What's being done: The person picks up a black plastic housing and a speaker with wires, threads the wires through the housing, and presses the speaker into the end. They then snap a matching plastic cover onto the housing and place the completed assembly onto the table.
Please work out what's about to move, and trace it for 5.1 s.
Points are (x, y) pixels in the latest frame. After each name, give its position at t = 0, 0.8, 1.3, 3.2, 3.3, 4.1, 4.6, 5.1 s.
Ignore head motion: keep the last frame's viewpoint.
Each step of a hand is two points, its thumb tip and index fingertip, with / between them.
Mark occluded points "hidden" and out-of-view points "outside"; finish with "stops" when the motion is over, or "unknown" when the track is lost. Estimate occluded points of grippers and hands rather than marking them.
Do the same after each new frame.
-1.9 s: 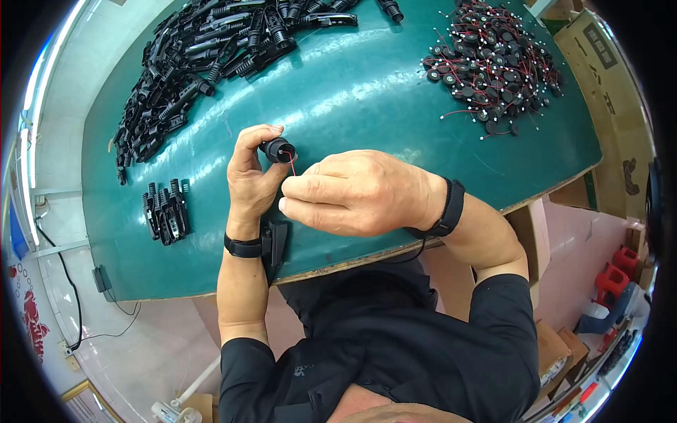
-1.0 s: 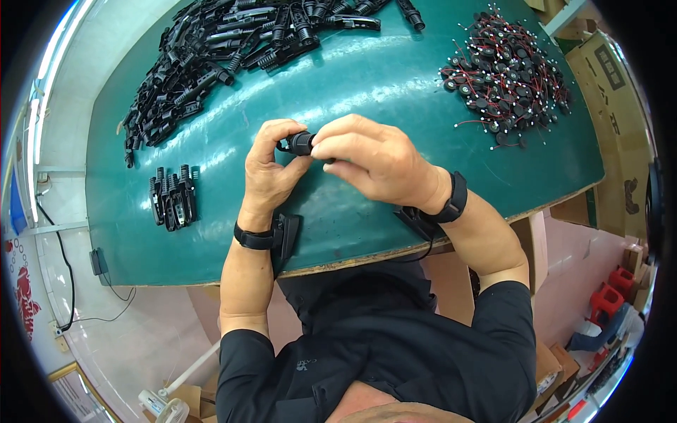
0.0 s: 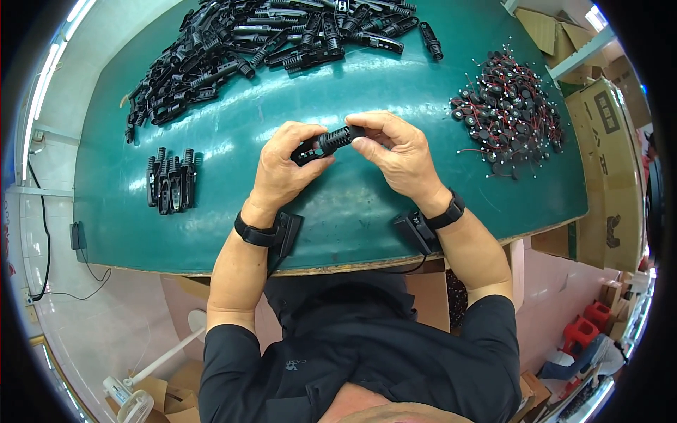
black plastic housing: (326, 144) (324, 147) (323, 147) (337, 154) (335, 154) (337, 149) (261, 146) (241, 150)
left hand: (329, 160)/(325, 131) (326, 163)/(323, 135) (323, 166)/(322, 138) (341, 174)/(338, 147) (341, 174)/(338, 147) (343, 173)/(339, 145) (254, 174)/(239, 158) (217, 176)/(198, 157)
right hand: (355, 146)/(349, 121) (354, 149)/(345, 127) (348, 152)/(340, 128) (330, 186)/(345, 100) (329, 185)/(345, 99) (329, 182)/(351, 94) (313, 197)/(332, 119) (325, 173)/(331, 126)

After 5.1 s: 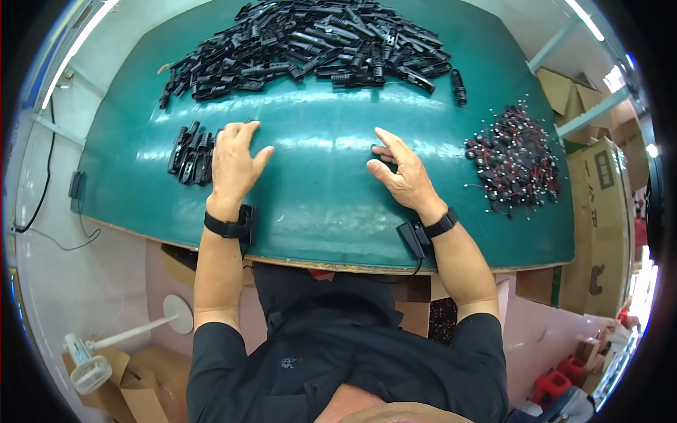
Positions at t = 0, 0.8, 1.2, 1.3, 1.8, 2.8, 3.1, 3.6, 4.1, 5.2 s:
black plastic housing: (280, 139) (251, 139) stops
black plastic housing: hidden (390, 71) (352, 160) (349, 156) (355, 151) (340, 145) (338, 144) (335, 145) (335, 141) (346, 142)
round black speaker with wires: hidden hidden hidden hidden hidden (419, 124) (416, 125) (410, 126) (404, 130) (379, 139)
left hand: (267, 147)/(256, 126) (302, 135)/(297, 117) (351, 172)/(356, 149) (349, 172)/(352, 150) (356, 162)/(355, 143) (344, 157)/(340, 139) (342, 157)/(339, 139) (339, 158)/(335, 140) (338, 157)/(337, 134) (351, 161)/(342, 135)
right hand: (368, 164)/(377, 131) (387, 75)/(393, 76) (404, 152)/(406, 136) (449, 139)/(452, 134) (491, 139)/(488, 135) (415, 128)/(412, 114) (405, 131)/(405, 117) (406, 130)/(407, 115) (393, 133)/(404, 117) (375, 148)/(378, 136)

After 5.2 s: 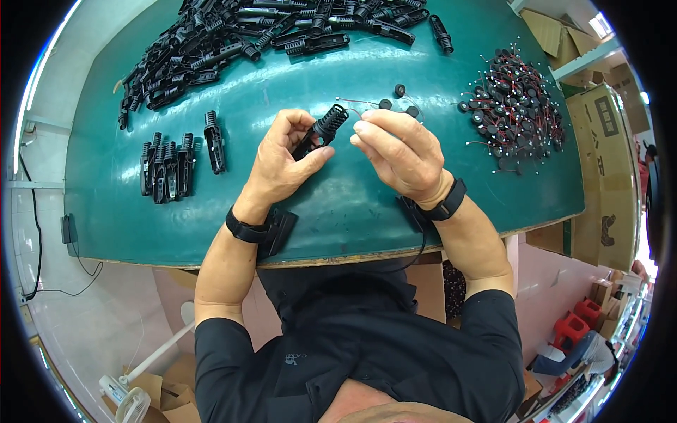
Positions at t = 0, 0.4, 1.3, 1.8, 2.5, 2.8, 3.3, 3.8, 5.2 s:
black plastic housing: (320, 131) (321, 133) (322, 137) (321, 142) (320, 137) (314, 133) (315, 133) (324, 138) (333, 139)
round black speaker with wires: (362, 127) (359, 129) (359, 123) (351, 127) (349, 121) hidden hidden hidden hidden
right hand: (359, 138)/(359, 126) (356, 143)/(355, 132) (352, 134)/(355, 113) (350, 138)/(347, 115) (347, 137)/(341, 104) (338, 149)/(336, 100) (329, 167)/(343, 93) (333, 164)/(358, 78) unknown

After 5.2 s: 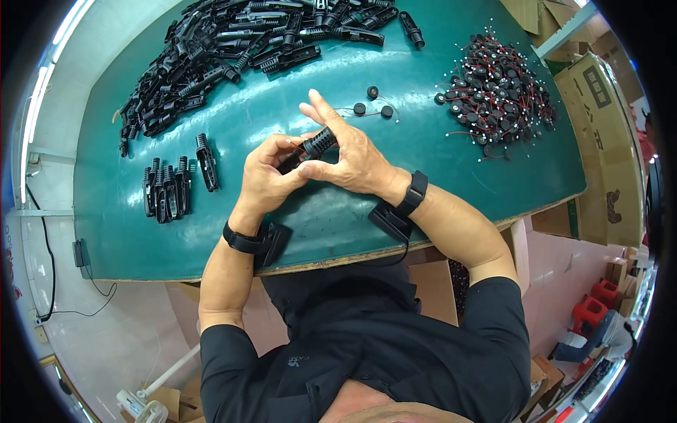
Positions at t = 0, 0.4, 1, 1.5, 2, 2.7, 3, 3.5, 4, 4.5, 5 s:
black plastic housing: (309, 149) (247, 143) (206, 158) (205, 164) stops
black plastic housing: hidden hidden hidden hidden hidden (291, 101) (290, 135) (255, 124) (254, 136) (272, 137) (281, 137)
round black speaker with wires: (360, 109) (360, 109) (360, 109) (360, 109) (360, 109) (360, 109) (360, 109) (360, 109) (349, 112) (372, 93) (367, 97)
left hand: (313, 169)/(302, 145) (240, 164)/(223, 154) (198, 191)/(177, 185) (291, 179)/(276, 147) (288, 168)/(277, 143) (284, 127)/(282, 114) (273, 125)/(282, 117) (257, 131)/(255, 112) (259, 140)/(255, 124) (281, 151)/(272, 124) (289, 152)/(281, 125)

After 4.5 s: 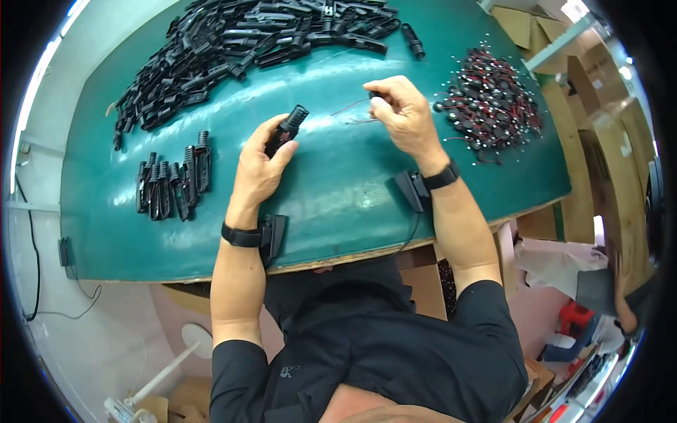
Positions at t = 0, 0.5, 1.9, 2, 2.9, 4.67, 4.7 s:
black plastic housing: (286, 131) (298, 129) hidden hidden (308, 133) (287, 132) (287, 132)
round black speaker with wires: (374, 95) (373, 98) (334, 128) (333, 129) (332, 124) hidden hidden
right hand: (373, 103)/(368, 93) (381, 100)/(379, 80) (371, 132)/(364, 112) (369, 133)/(363, 113) (343, 128)/(339, 109) (318, 154)/(311, 100) (318, 154)/(311, 100)

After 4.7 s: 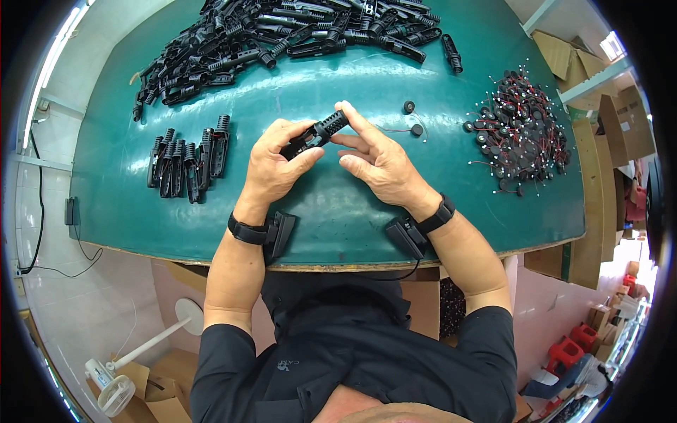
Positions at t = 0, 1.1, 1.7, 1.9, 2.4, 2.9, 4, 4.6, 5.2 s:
black plastic housing: (315, 134) (334, 154) (334, 155) (327, 157) (230, 145) (226, 157) stops
round black speaker with wires: (417, 130) (417, 130) (417, 130) (417, 130) (417, 130) (417, 130) (417, 130) (417, 130) (401, 117)
left hand: (321, 156)/(316, 125) (344, 173)/(344, 145) (351, 175)/(353, 152) (345, 177)/(344, 154) (237, 165)/(221, 152) (310, 169)/(302, 140) (285, 138)/(279, 122) (306, 147)/(300, 121) (309, 150)/(306, 125)
right hand: (343, 161)/(345, 104) (339, 181)/(362, 94) (346, 188)/(368, 91) (338, 191)/(359, 98) (401, 125)/(413, 99) (420, 139)/(427, 128) (309, 34)/(308, 15) (399, 133)/(401, 116) (395, 130)/(397, 116)

